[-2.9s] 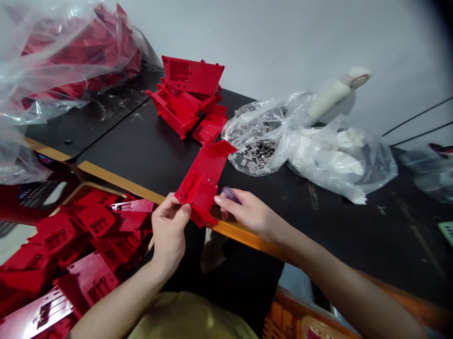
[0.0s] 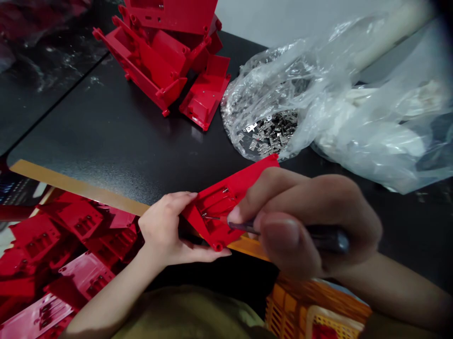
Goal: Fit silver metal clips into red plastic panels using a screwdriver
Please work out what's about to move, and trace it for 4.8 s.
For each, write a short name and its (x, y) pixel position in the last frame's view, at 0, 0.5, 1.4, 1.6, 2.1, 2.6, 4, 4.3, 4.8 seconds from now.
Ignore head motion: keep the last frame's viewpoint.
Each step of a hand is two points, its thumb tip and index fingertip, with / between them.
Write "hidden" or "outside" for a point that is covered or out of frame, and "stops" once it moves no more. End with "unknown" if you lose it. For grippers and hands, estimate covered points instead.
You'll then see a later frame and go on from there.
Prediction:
red plastic panel: (231, 199) (227, 217) (223, 218) (223, 215) (219, 214) (218, 219) (229, 212) (221, 219) (211, 218)
purple-handled screwdriver: (273, 231) (259, 190) (242, 175) (247, 175) (261, 190) (265, 192) (292, 167) (263, 187) (266, 204)
left hand: (232, 252)/(203, 196) (234, 248)/(201, 196) (234, 255)/(198, 194) (235, 255)/(200, 195) (236, 251)/(201, 195) (231, 247)/(201, 196) (229, 245)/(202, 196) stops
right hand: (257, 204)/(275, 232) (259, 161)/(263, 189) (202, 194)/(234, 186) (216, 177)/(241, 184) (219, 182)/(251, 200) (219, 189)/(256, 207) (244, 147)/(273, 138) (229, 181)/(265, 184) (212, 207)/(254, 218)

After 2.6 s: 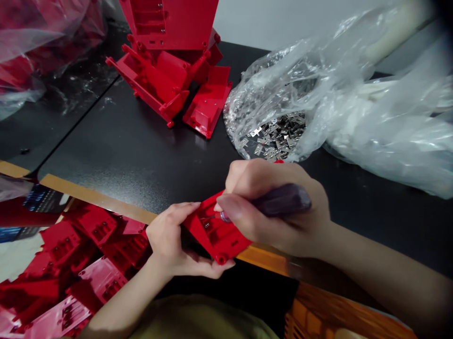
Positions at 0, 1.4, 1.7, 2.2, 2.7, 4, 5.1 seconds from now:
red plastic panel: (221, 229) (232, 221) (224, 228) (215, 227) (212, 231) (228, 228) (221, 231)
purple-handled screwdriver: (260, 204) (282, 181) (256, 200) (260, 217) (258, 218) (278, 200) (257, 219)
left hand: (236, 258)/(203, 205) (234, 256)/(204, 205) (233, 253)/(203, 202) stops
right hand: (214, 202)/(254, 219) (234, 162)/(263, 152) (222, 194)/(259, 197) (205, 220)/(252, 231) (209, 225)/(247, 229) (241, 198)/(274, 202) (245, 230)/(234, 224)

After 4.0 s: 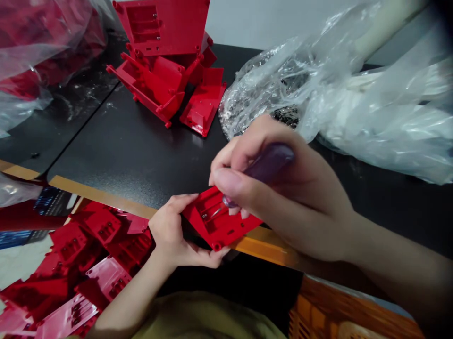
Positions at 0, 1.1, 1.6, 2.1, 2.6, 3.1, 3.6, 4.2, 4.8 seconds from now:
red plastic panel: (223, 218) (217, 220) (211, 223) (208, 222) (240, 203) (237, 204) (236, 213) (199, 218) (201, 207)
purple-handled screwdriver: (251, 177) (242, 200) (242, 207) (240, 209) hidden (273, 218) (282, 219) hidden (237, 233)
left hand: (228, 240)/(198, 195) (228, 240)/(199, 195) (229, 239)/(200, 194) (229, 239)/(198, 195) (222, 256)/(193, 210) (196, 230)/(206, 228) (190, 235)/(197, 235) (200, 266)/(201, 252) (194, 248)/(195, 242)
right hand: (219, 175)/(251, 181) (232, 211)/(221, 205) (231, 219)/(227, 211) (216, 226)/(226, 218) unknown

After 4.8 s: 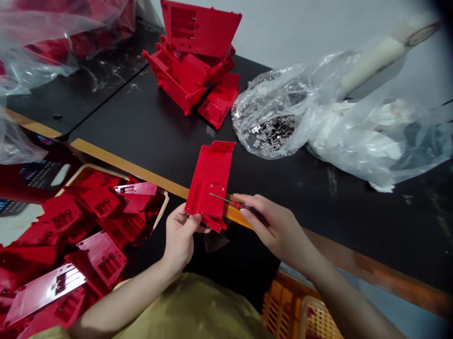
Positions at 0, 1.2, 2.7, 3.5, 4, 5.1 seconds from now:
purple-handled screwdriver: (239, 205) (229, 212) (243, 201) (231, 209) (234, 204) (240, 205)
left hand: (203, 213)/(202, 211) (205, 212)/(204, 212) (193, 208)/(203, 211) (203, 210)/(203, 212) (198, 209)/(202, 213) (208, 205)/(207, 209)
right hand: (244, 210)/(233, 199) (229, 216)/(227, 217) (238, 205)/(240, 211) (226, 209)/(225, 218) (227, 204)/(227, 215) (226, 207)/(234, 215)

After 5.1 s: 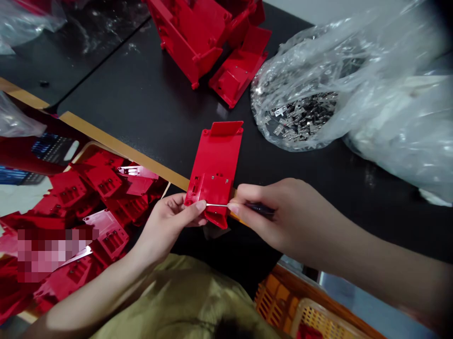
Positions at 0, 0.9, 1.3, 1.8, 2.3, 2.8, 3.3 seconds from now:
red plastic panel: (215, 171) (216, 152) (219, 144) (218, 146) (219, 148) stops
purple-handled screwdriver: (248, 206) (266, 196) (251, 193) (244, 194) stops
left hand: (209, 202)/(208, 205) (198, 169)/(193, 161) (222, 178)/(236, 162) (212, 174)/(227, 156) (212, 176)/(225, 157) (215, 183)/(220, 165) (211, 172)/(221, 161)
right hand: (230, 206)/(239, 216) (257, 198)/(248, 196) (249, 194)/(241, 192) (245, 196)/(243, 192) (244, 196)/(244, 192) (244, 194)/(246, 197) (244, 197)/(242, 195)

